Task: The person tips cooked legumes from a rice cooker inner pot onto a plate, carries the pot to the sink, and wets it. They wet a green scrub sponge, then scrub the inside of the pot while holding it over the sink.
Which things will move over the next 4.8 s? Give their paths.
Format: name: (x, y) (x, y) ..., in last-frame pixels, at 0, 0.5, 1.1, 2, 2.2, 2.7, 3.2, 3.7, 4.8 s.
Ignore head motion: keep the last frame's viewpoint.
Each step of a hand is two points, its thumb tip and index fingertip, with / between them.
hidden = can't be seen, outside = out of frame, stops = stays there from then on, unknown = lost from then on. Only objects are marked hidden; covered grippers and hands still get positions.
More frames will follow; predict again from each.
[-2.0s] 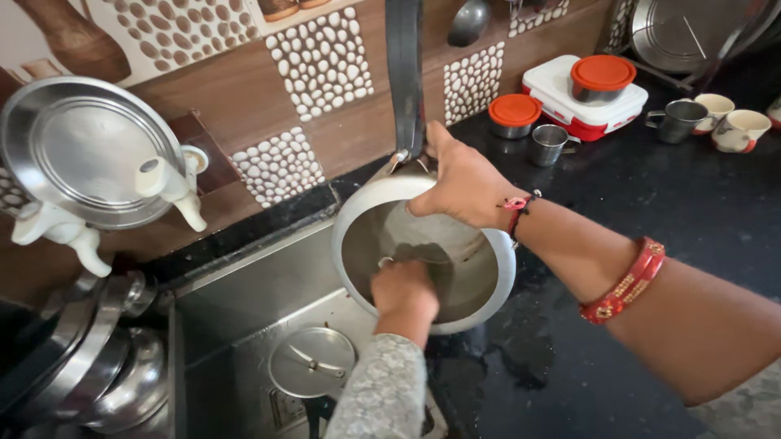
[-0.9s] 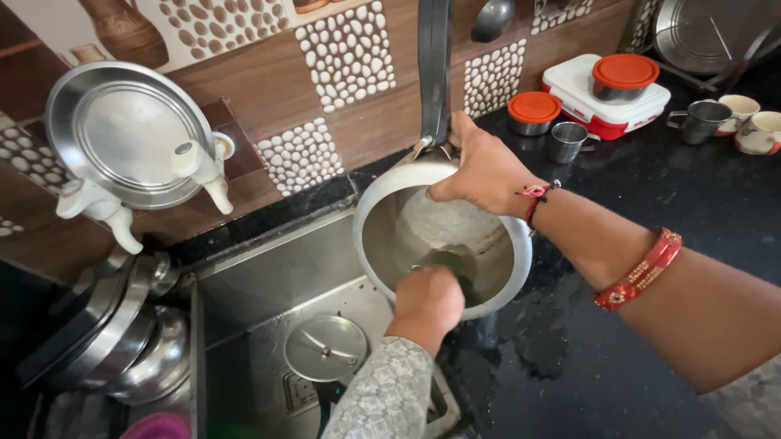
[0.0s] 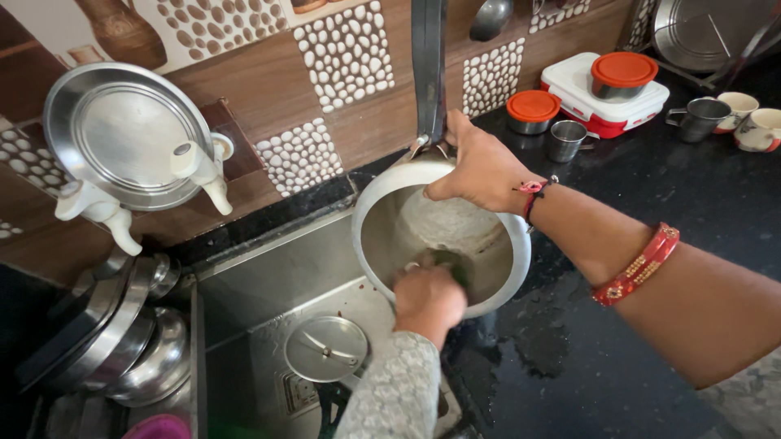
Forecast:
green scrub sponge: (448, 266) (439, 253) (491, 249) (491, 278) (481, 280) (468, 293) (440, 271) (473, 284) (434, 275)
left hand: (458, 279)/(456, 266) (451, 263)/(445, 251) (484, 256)/(489, 243) (474, 287)/(464, 282) (459, 282)/(460, 281) (457, 296)/(470, 284) (456, 285)/(457, 286) (467, 306)/(481, 265) (448, 308)/(460, 277)

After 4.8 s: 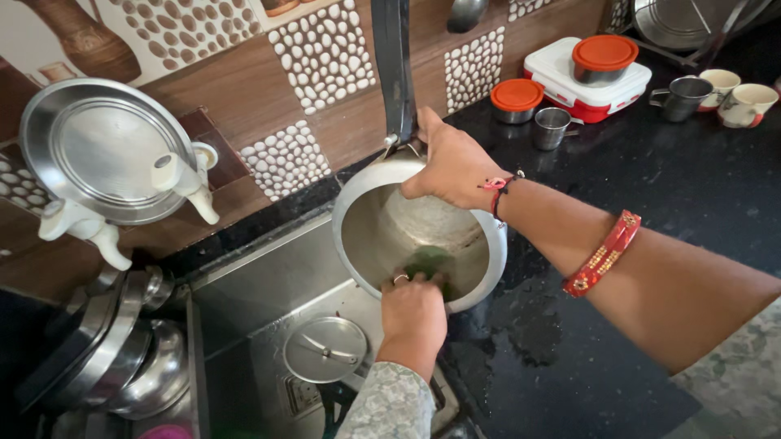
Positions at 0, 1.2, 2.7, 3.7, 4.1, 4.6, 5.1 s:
aluminium cooker pot with black handle: (420, 235) (431, 236) (443, 239) (437, 246) (435, 248) (431, 250) (426, 249)
green scrub sponge: (427, 273) (484, 269) (505, 258) (484, 251) (460, 260) (489, 272) (442, 267)
left hand: (443, 305)/(453, 273) (524, 277)/(504, 242) (492, 242)/(483, 233) (480, 251)/(473, 241) (463, 271)/(456, 262) (477, 282)/(476, 272) (447, 284)/(445, 284)
right hand: (406, 193)/(417, 122) (438, 188)/(413, 156) (450, 200)/(416, 166) (439, 207)/(404, 174) (435, 208)/(397, 175) (432, 213)/(397, 179) (425, 215)/(386, 182)

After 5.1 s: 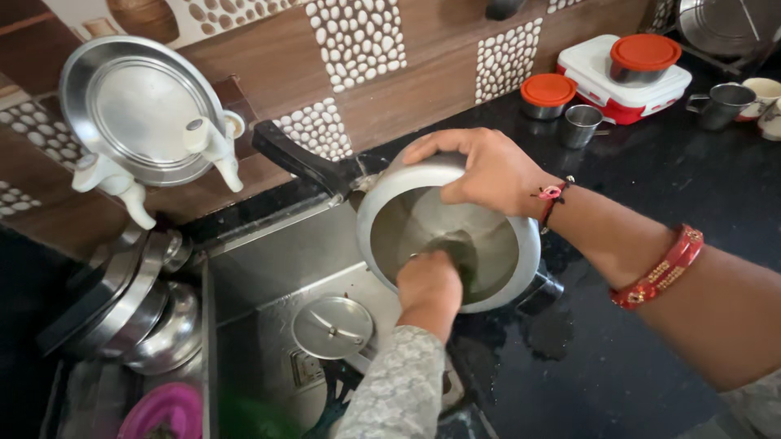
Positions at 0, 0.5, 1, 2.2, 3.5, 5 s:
aluminium cooker pot with black handle: (448, 234) (450, 236) (451, 234) (455, 226) (483, 199) (467, 211)
green scrub sponge: (456, 256) (501, 265) (498, 265) (458, 246) (484, 232) (521, 230)
left hand: (460, 274)/(458, 273) (480, 279)/(476, 264) (484, 280)/(477, 265) (466, 252)/(470, 248) (484, 251)/(475, 256) (529, 234)/(521, 220)
right hand: (450, 200)/(413, 163) (455, 198)/(421, 161) (453, 194)/(421, 157) (465, 185)/(428, 146) (518, 163)/(536, 127) (522, 178)/(509, 111)

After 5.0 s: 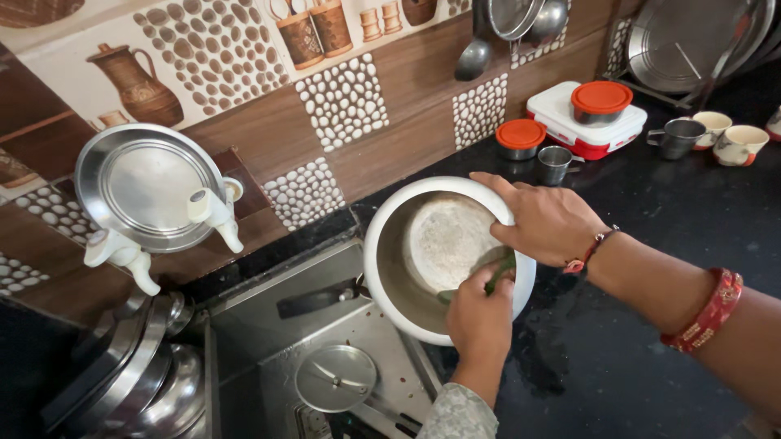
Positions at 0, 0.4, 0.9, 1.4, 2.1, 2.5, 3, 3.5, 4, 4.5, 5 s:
aluminium cooker pot with black handle: (449, 259) (440, 268) (452, 285) (443, 291) (432, 298) (431, 296) (424, 289) (436, 295) stops
green scrub sponge: (500, 273) (492, 288) (449, 305) (491, 315) (490, 331) (487, 327) (450, 305) (415, 285) (426, 290) (442, 297) (490, 301)
left hand: (508, 277)/(501, 263) (500, 297)/(497, 284) (457, 321)/(456, 321) (478, 327)/(478, 318) (456, 344)/(467, 334) (470, 333)/(465, 311) (467, 312)/(465, 305) (433, 299)/(421, 288) (440, 306)/(434, 292) (452, 313)/(451, 299) (486, 309)/(489, 277)
right hand: (494, 227)/(476, 168) (452, 226)/(446, 175) (466, 247)/(426, 199) (435, 267)/(420, 211) (432, 269)/(401, 220) (426, 256)/(401, 215) (420, 252)/(399, 212) (432, 255)/(395, 213) stops

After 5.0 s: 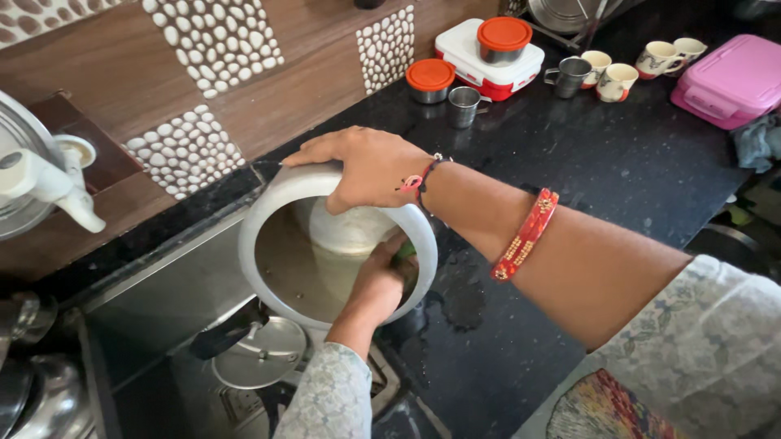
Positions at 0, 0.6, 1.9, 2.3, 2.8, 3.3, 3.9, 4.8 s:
aluminium cooker pot with black handle: (338, 248) (338, 241) (328, 250) (325, 247) (326, 247) (323, 248) (312, 255) (313, 267)
green scrub sponge: (404, 251) (343, 259) (333, 263) (388, 272) (355, 252) (327, 241) (388, 272) (341, 274)
left hand: (400, 260)/(402, 227) (345, 275)/(347, 275) (350, 289)/(356, 273) (377, 275)/(383, 253) (368, 260)/(374, 254) (351, 264)/(355, 267) (380, 276)/(384, 254) (341, 293)/(349, 293)
right hand: (336, 210)/(285, 161) (335, 201)/(292, 152) (313, 212)/(272, 162) (313, 205)/(278, 158) (316, 204)/(277, 160) (313, 205)/(275, 158) (294, 218)/(256, 174) (290, 230)/(251, 182)

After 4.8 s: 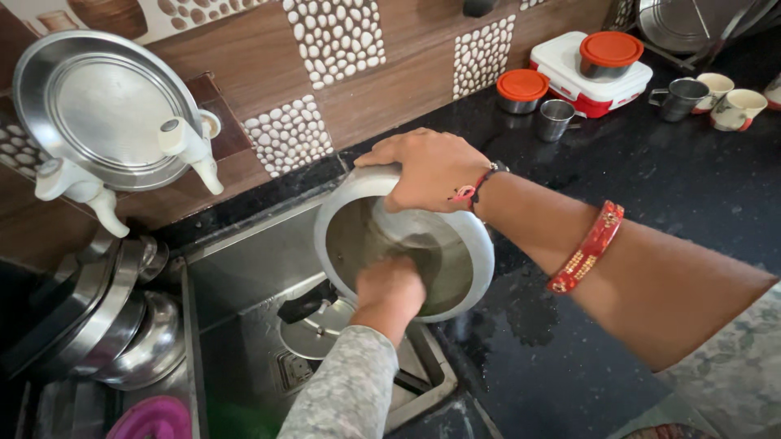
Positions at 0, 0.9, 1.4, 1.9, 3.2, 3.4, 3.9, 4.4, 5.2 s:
aluminium cooker pot with black handle: (404, 244) (407, 235) (405, 236) (403, 239) (402, 237) (404, 230) (431, 217) (439, 188) (453, 193)
green scrub sponge: (415, 260) (422, 287) (431, 278) (407, 257) (450, 254) (452, 266) (437, 255) (454, 226) (478, 234)
left hand: (414, 277)/(420, 279) (422, 302)/(430, 288) (430, 303)/(428, 293) (415, 280)/(406, 257) (440, 262)/(446, 245) (438, 268)/(445, 264) (435, 267)/(420, 268) (463, 230)/(443, 236) (483, 239)/(464, 237)
right hand: (391, 206)/(361, 160) (399, 199)/(368, 154) (397, 198)/(370, 154) (389, 204)/(360, 157) (390, 203)/(359, 156) (398, 189)/(373, 143) (431, 162)/(414, 125) (484, 138)/(489, 102) (510, 173)/(546, 144)

